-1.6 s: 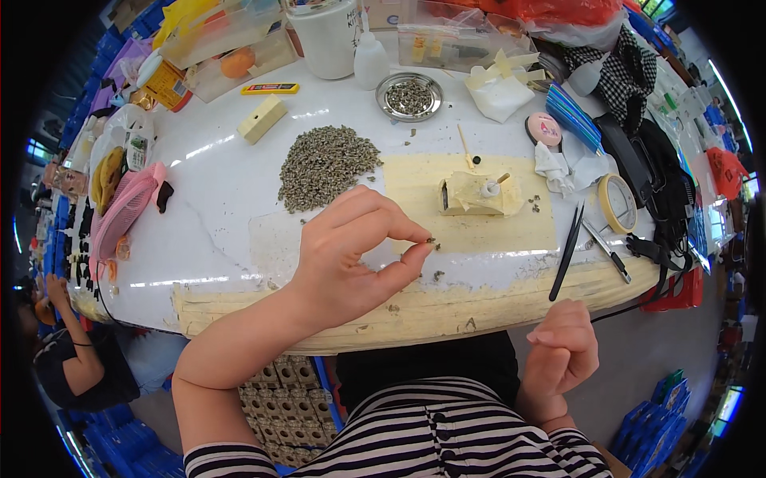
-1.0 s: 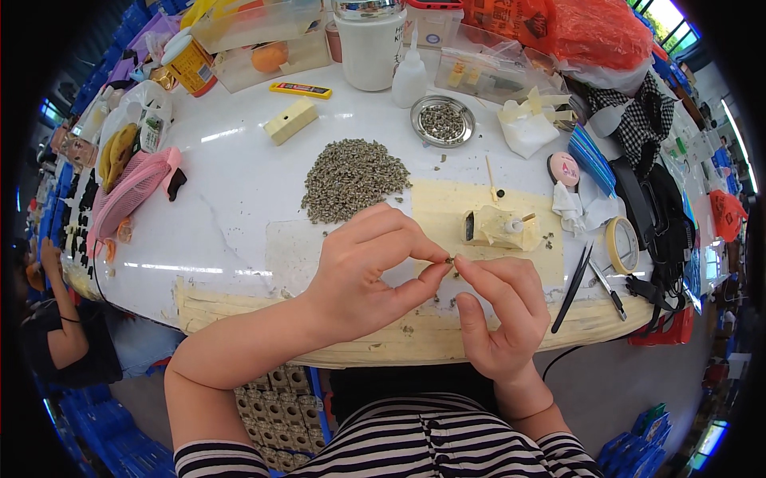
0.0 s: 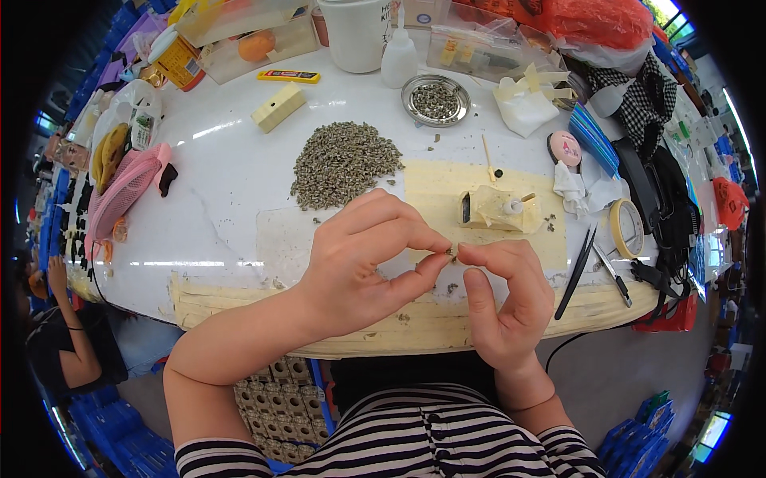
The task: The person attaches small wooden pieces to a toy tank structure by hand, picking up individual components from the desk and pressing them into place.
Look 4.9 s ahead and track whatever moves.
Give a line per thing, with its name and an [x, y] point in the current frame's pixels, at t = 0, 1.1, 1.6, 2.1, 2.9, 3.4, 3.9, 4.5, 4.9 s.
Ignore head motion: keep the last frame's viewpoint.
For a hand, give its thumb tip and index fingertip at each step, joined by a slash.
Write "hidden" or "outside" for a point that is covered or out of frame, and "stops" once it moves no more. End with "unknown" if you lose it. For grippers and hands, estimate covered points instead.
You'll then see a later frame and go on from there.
wooden-handled needle glue applicator: [527, 198] [527, 198] [527, 198] [525, 196] [505, 251] [501, 251] [553, 216] [529, 205] [529, 205]
right hand: [459, 270]/[462, 248] [458, 265]/[466, 253] [462, 263]/[468, 253] [535, 196]/[541, 185] [512, 248]/[512, 238] [505, 250]/[508, 242] [556, 217]/[563, 219] [457, 274]/[453, 263] [455, 266]/[463, 254]

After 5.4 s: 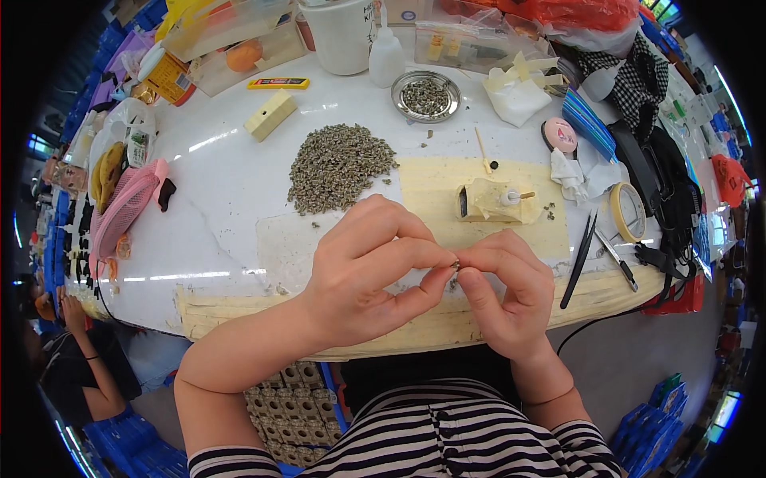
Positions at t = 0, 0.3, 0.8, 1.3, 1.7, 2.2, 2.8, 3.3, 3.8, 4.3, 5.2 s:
right hand: [451, 274]/[454, 257] [454, 270]/[462, 257] [453, 273]/[459, 257] [456, 272]/[466, 267] [463, 272]/[466, 271] [465, 265]/[470, 269] [466, 267]/[461, 269] [465, 269]/[467, 268] [459, 269]/[468, 265] [463, 270]/[469, 263] [458, 266]/[466, 264]

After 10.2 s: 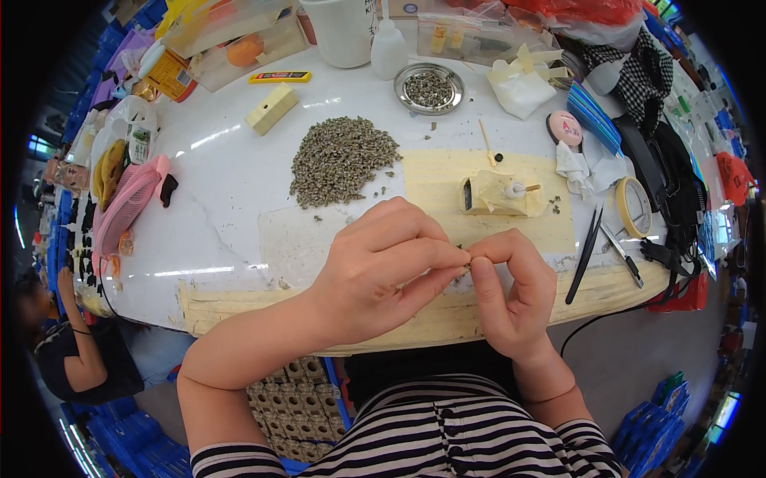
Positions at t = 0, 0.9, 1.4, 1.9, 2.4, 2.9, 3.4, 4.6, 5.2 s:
left hand: [445, 271]/[459, 260] [440, 269]/[456, 259] [439, 268]/[455, 257] [440, 265]/[455, 254] [436, 256]/[447, 246] [435, 260]/[449, 250] [435, 258]/[449, 248] [436, 263]/[452, 253] [443, 270]/[458, 258]

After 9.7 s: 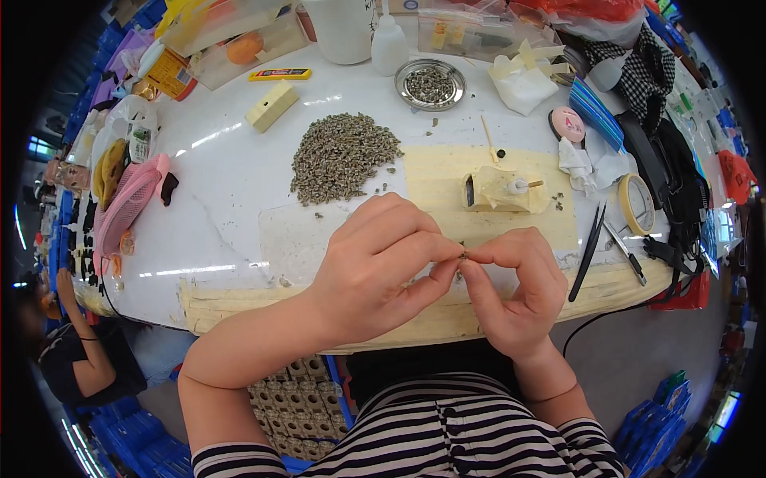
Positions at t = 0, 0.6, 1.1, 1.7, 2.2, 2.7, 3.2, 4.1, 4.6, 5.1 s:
tiny olive-brown model piece: [463, 256] [464, 256] [464, 256] [458, 255] [460, 251] [464, 257] [462, 255] [462, 254] [437, 238] [440, 253]
right hand: [460, 263]/[474, 254] [459, 262]/[472, 250] [459, 263]/[475, 254] [455, 269]/[463, 261] [459, 264]/[469, 249] [456, 268]/[467, 254] [460, 265]/[475, 252] [459, 263]/[471, 252] [465, 264]/[477, 255] [662, 386]/[650, 332]

